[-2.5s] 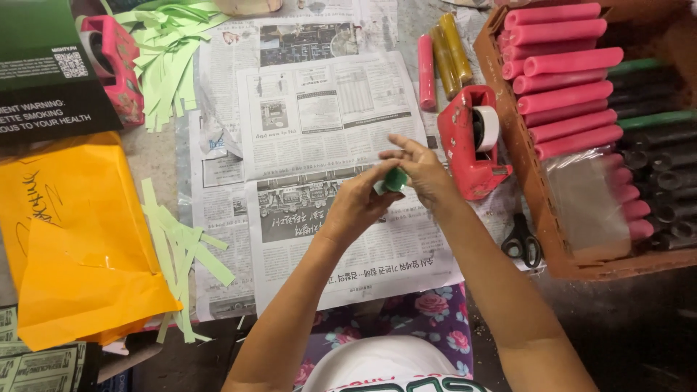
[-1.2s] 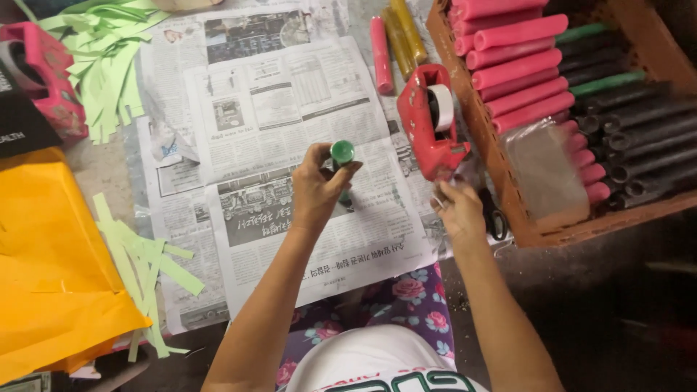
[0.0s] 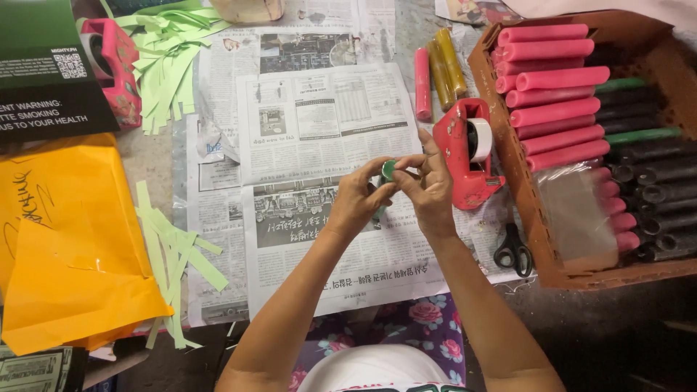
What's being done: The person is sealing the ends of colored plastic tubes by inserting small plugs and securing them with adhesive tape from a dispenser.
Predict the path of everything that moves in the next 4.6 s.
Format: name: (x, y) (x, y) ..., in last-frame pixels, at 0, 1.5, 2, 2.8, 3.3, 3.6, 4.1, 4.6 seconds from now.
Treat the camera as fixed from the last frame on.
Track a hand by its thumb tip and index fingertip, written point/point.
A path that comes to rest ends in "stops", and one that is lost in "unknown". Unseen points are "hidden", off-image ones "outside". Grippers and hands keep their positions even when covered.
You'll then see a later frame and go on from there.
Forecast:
green tube: (389, 172) (394, 78) (418, 95) stops
clear plastic wrapping sheet: hidden hidden hidden (572, 210) (576, 212) (576, 212) (585, 199) (440, 178)
left hand: (399, 186)/(395, 160) (347, 202)/(339, 182) (345, 211)/(340, 187) (359, 241)/(357, 219) (352, 246)/(349, 223) (343, 247)/(342, 226) (389, 229)/(392, 203) (393, 196)/(400, 200)
right hand: (394, 173)/(423, 132) (390, 109)/(417, 79) (441, 81)/(444, 69) (585, 208)/(609, 189) (581, 218)/(597, 206) (627, 216)/(629, 198) (593, 187)/(598, 157) (479, 166)/(477, 135)

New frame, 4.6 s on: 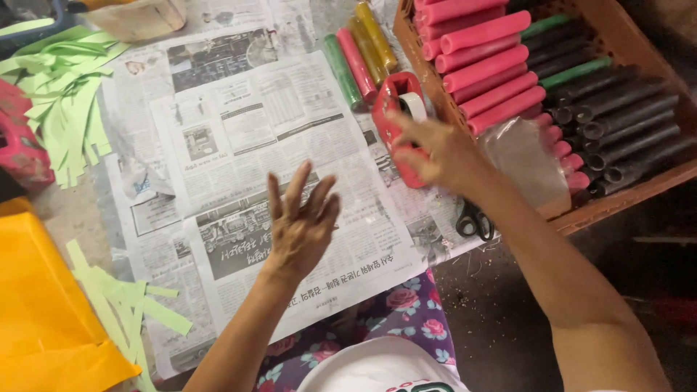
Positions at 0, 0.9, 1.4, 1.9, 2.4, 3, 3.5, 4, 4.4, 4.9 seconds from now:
pink tube: (485, 33) (384, 137) (321, 202) (308, 214) (307, 226) (321, 223) (324, 220) (325, 219) (325, 219) (332, 215)
clear plastic wrapping sheet: (376, 169) (315, 232) (322, 231) (315, 231) (313, 235) (324, 231) (326, 229) (328, 228) (327, 227) (333, 222)
left hand: (331, 199)/(338, 203) (310, 244)/(316, 234) (313, 235)/(317, 239) (309, 244)/(314, 250) (307, 242)/(312, 250) (306, 240)/(307, 250) (307, 234)/(304, 242) (310, 236)/(305, 239) (308, 237)/(303, 239) (320, 230)/(314, 217)

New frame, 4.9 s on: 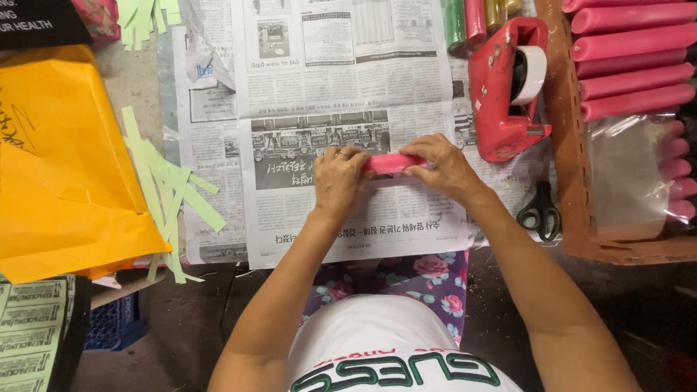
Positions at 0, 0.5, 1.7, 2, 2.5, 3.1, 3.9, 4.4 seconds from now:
pink tube: (387, 163) (377, 165) (382, 162) (381, 161) (375, 162) (377, 160) (368, 166) (368, 168)
clear plastic wrapping sheet: (387, 171) (390, 171) (391, 168) (382, 168) (373, 166) (375, 164) (365, 169) (368, 171)
left hand: (370, 175)/(368, 160) (367, 175)/(367, 163) (370, 173)/(369, 162) (368, 166)/(369, 157) (368, 165)/(370, 155) (367, 164)/(369, 154) (363, 149)/(364, 127) (374, 148)/(375, 150)
right hand: (405, 173)/(402, 153) (556, 122)/(590, 95) (489, 173)/(509, 161) (401, 180)/(425, 146) (379, 167)/(409, 130) (388, 168)/(395, 139) (375, 173)/(372, 160) (377, 172)/(375, 162)

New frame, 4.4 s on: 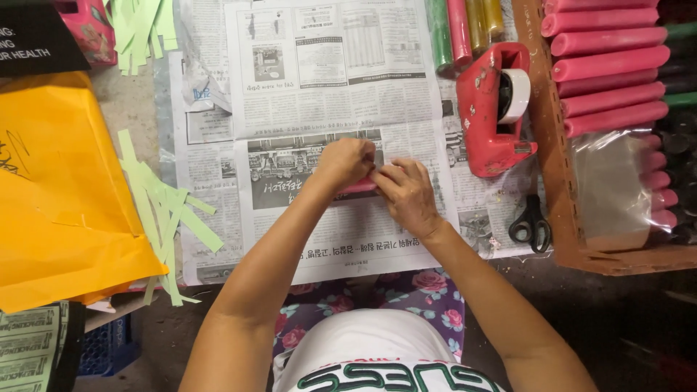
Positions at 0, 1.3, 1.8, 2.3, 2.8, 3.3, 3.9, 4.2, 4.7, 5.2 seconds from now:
pink tube: (365, 184) (382, 174) (381, 169) (381, 167) (381, 171) (376, 170) (383, 165) (382, 160) (392, 156) (401, 162)
clear plastic wrapping sheet: (365, 186) (384, 177) (386, 171) (386, 169) (384, 173) (376, 172) (383, 165) (382, 160) (392, 156) hidden
left hand: (370, 164)/(372, 165) (361, 182)/(372, 173) (362, 179)/(370, 168) (359, 181)/(369, 166) (363, 185)/(375, 176) (362, 190)/(371, 179) (371, 183)/(369, 166) (378, 180)/(373, 155) (397, 155)/(383, 117) (411, 164)/(405, 125)
right hand: (374, 188)/(372, 178) (413, 173)/(413, 154) (520, 138)/(543, 108) (511, 167)/(532, 153) (406, 177)/(417, 155) (379, 169)/(403, 144) (386, 182)/(403, 142) (413, 172)/(444, 149) (391, 165)/(419, 112) (533, 135)/(564, 113)

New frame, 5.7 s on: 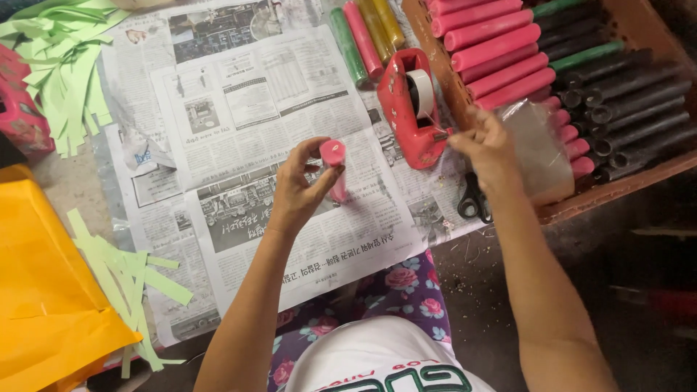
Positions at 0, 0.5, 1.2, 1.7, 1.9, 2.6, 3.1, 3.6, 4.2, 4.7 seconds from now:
pink tube: (335, 169) (330, 167) (328, 167) (344, 168) (353, 173) (345, 168) (342, 169) (339, 167) (343, 171) (354, 169)
left hand: (346, 169)/(328, 139) (335, 164)/(323, 135) (340, 158)/(326, 129) (358, 181)/(342, 147) (360, 190)/(333, 139) (362, 179)/(345, 154) (356, 164)/(333, 148) (356, 165)/(340, 134) (361, 164)/(352, 139) (364, 182)/(354, 148)
right hand: (449, 142)/(469, 110) (411, 177)/(425, 154) (346, 142)/(352, 102) (339, 155)/(361, 97) (342, 149)/(351, 111) (440, 126)/(456, 92) (434, 162)/(448, 149) (378, 152)/(386, 113) (346, 148)/(370, 97) (350, 144)/(345, 125)

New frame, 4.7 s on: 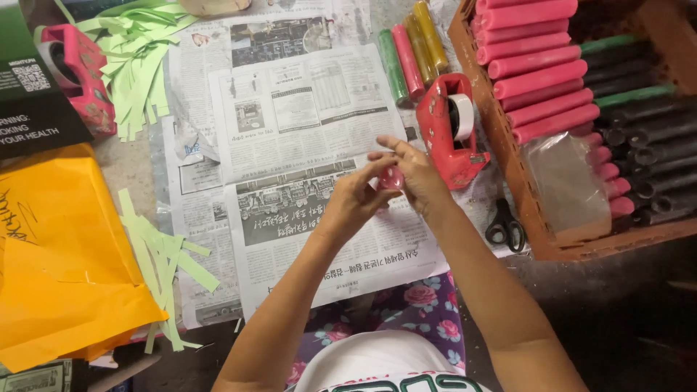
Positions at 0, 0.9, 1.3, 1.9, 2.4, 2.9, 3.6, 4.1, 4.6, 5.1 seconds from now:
pink tube: (390, 180) (367, 169) (373, 175) (368, 173) (369, 168) (367, 173) (367, 172) (389, 177) (375, 178) (374, 177)
left hand: (400, 193)/(394, 159) (383, 186)/(367, 147) (384, 181)/(377, 151) (386, 178)/(368, 145) (384, 168)/(365, 144) (380, 172)/(369, 145) (384, 165)/(379, 140) (395, 192)/(379, 149) (388, 186)/(378, 158) (389, 180)/(375, 157)
right hand: (388, 155)/(385, 137) (362, 192)/(364, 170) (461, 146)/(463, 131) (468, 142)/(486, 116) (465, 177)/(480, 168) (418, 164)/(419, 127) (380, 148)/(402, 104) (380, 158)/(393, 119) (495, 128)/(513, 104) (487, 169)/(509, 139)

